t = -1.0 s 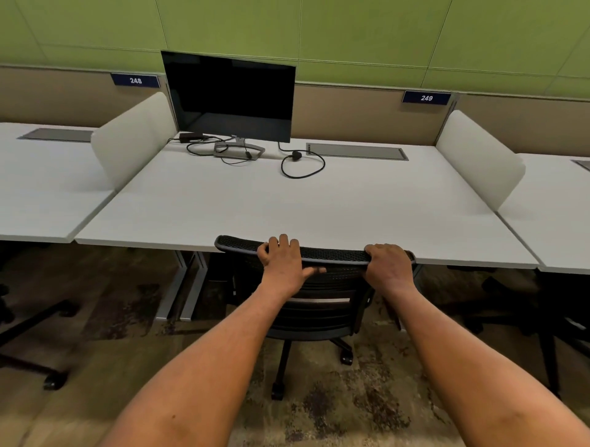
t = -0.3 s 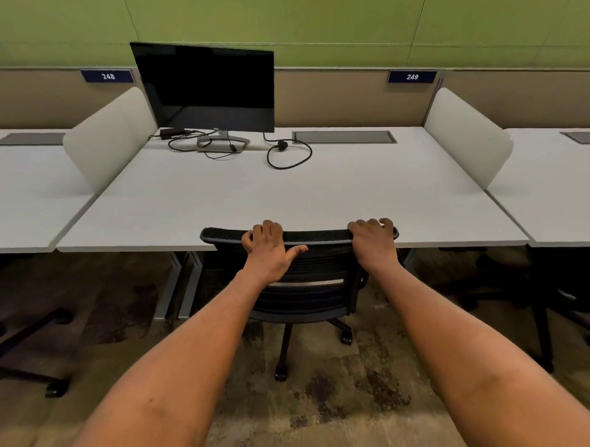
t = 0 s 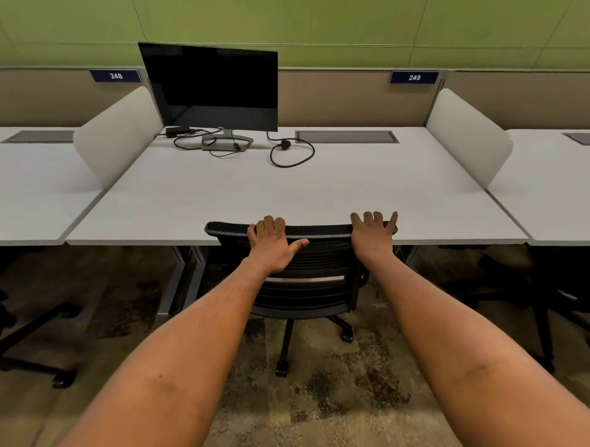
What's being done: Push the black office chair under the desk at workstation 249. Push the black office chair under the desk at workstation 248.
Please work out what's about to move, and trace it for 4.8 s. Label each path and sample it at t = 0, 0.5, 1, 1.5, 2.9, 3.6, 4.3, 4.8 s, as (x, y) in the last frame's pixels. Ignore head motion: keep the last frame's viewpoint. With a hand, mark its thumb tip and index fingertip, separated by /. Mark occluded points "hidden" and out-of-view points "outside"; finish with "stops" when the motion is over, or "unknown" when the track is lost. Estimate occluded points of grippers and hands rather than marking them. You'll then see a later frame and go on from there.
black mesh office chair: (302, 278) (177, 292) stops
black mesh office chair: (17, 339) (17, 339) (17, 339) (17, 339) (17, 339) outside outside outside
left hand: (304, 239)/(281, 226) (279, 306)/(262, 282) (157, 446)/(144, 433) outside outside outside outside outside
right hand: (365, 237)/(360, 216) (315, 302)/(326, 270) (220, 401)/(222, 385) outside outside outside outside outside

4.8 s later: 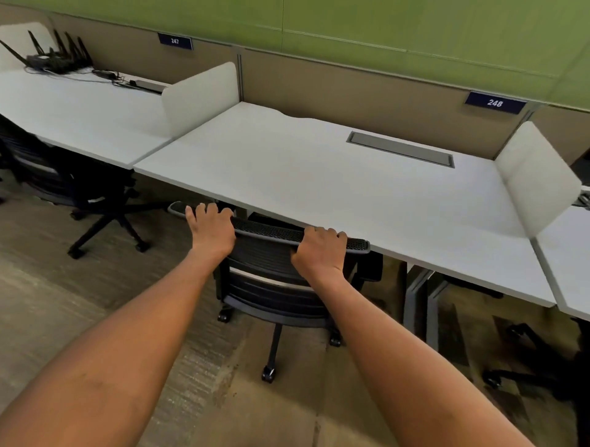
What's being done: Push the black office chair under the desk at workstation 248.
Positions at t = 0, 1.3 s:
black mesh office chair: (277, 280) (283, 256)
left hand: (224, 227)/(227, 213) (236, 191)/(241, 183)
right hand: (294, 247)/(308, 241) (309, 213)/(310, 209)

